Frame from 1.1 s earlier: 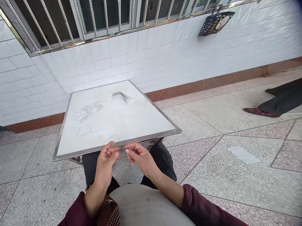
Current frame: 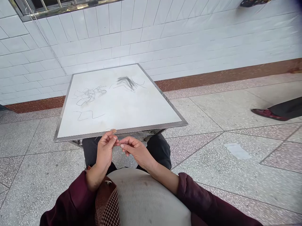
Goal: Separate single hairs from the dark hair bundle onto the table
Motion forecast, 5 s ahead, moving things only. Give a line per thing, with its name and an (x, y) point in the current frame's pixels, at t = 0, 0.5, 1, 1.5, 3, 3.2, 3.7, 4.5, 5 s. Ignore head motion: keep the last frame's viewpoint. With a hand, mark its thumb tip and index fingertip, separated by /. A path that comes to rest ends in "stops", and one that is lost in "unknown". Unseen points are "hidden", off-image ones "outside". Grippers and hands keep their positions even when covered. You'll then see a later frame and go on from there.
thin dark strand: (118, 142) (117, 142) (117, 142) (117, 142) (118, 141) (121, 142) (124, 145) (123, 143) (125, 144)
left hand: (117, 136)/(116, 132) (115, 135)/(116, 133) (116, 135)/(116, 132) (116, 136)/(117, 133) (121, 143)/(123, 140) (125, 145)/(127, 143) (125, 147)/(127, 146) (124, 144)/(123, 141) (124, 146)/(124, 143)
right hand: (121, 144)/(120, 144) (120, 144)/(120, 143) (119, 145)/(119, 143) (119, 146)/(119, 144) (122, 151)/(120, 153) (123, 154)/(122, 156) (125, 154)/(124, 158) (129, 148)/(126, 149) (130, 149)/(128, 149)

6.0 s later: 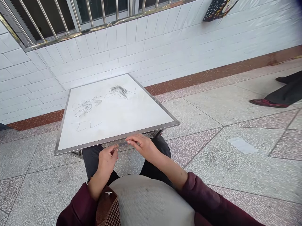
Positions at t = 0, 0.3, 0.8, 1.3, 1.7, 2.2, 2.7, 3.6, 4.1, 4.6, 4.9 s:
thin dark strand: (121, 144) (120, 150) (123, 148) (123, 148) (122, 146) (116, 127) (113, 127) (104, 122) stops
left hand: (116, 150)/(119, 146) (121, 153)/(126, 154) (127, 150)/(128, 154) (127, 155)/(126, 148) (129, 157)/(124, 146) (117, 151)/(117, 147) (74, 139)/(75, 136) (79, 139)/(79, 136) stops
right hand: (129, 140)/(126, 141) (119, 143)/(118, 144) (122, 141)/(120, 142) (123, 142)/(122, 142) (122, 143)/(121, 144) (120, 129)/(120, 129) (110, 119)/(110, 121) (95, 107)/(95, 109) (96, 108)/(97, 109) (95, 107)/(96, 107) (95, 111)/(95, 112)

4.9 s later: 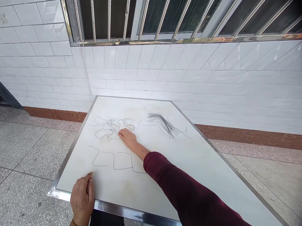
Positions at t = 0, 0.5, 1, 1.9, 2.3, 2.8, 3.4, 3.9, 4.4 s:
right hand: (120, 134)/(119, 135) (127, 127)/(126, 128) (130, 128)/(131, 128) (136, 127)/(135, 128) (137, 125)/(136, 126) (138, 127)/(136, 127) (137, 125)/(137, 125) (147, 122)/(148, 122) (146, 123)/(147, 124)

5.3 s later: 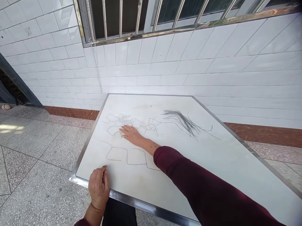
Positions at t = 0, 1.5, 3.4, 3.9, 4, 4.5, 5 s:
tangled pile of bent strands: (127, 126) (137, 121) (145, 119) stops
right hand: (122, 136)/(119, 131) (120, 130)/(120, 131) (134, 121)/(132, 122) unknown

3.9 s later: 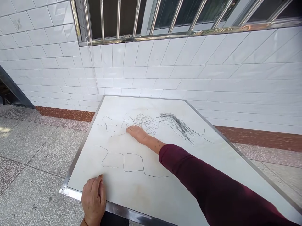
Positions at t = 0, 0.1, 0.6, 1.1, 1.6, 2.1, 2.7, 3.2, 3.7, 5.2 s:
thin bent strand: hidden hidden (123, 131) (122, 132) (131, 173) (144, 196) (149, 199) (140, 184) (125, 133) (125, 131)
left hand: (100, 182)/(103, 175) (100, 182)/(102, 175) (100, 182)/(102, 175) (99, 182)/(101, 175) (122, 158)/(119, 151) (131, 182)/(128, 171) (135, 186)/(132, 176) (130, 170)/(128, 162) (91, 173)/(91, 167) (93, 174)/(94, 167)

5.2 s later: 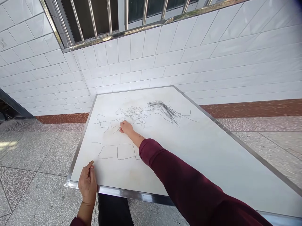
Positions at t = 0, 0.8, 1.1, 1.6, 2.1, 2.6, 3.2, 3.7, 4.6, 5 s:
thin dark strand: hidden hidden hidden hidden hidden hidden (170, 120) (170, 154) outside outside
left hand: (91, 167)/(92, 162) (89, 166)/(90, 160) (88, 167)/(89, 161) (87, 167)/(88, 162) (88, 167)/(87, 163) (88, 167)/(89, 162) (88, 167)/(89, 161) (99, 170)/(98, 161) outside outside/(145, 206)
right hand: (119, 124)/(119, 124) (161, 137)/(160, 139) (160, 139)/(158, 140) (171, 118)/(168, 120) (160, 116)/(161, 115) unknown

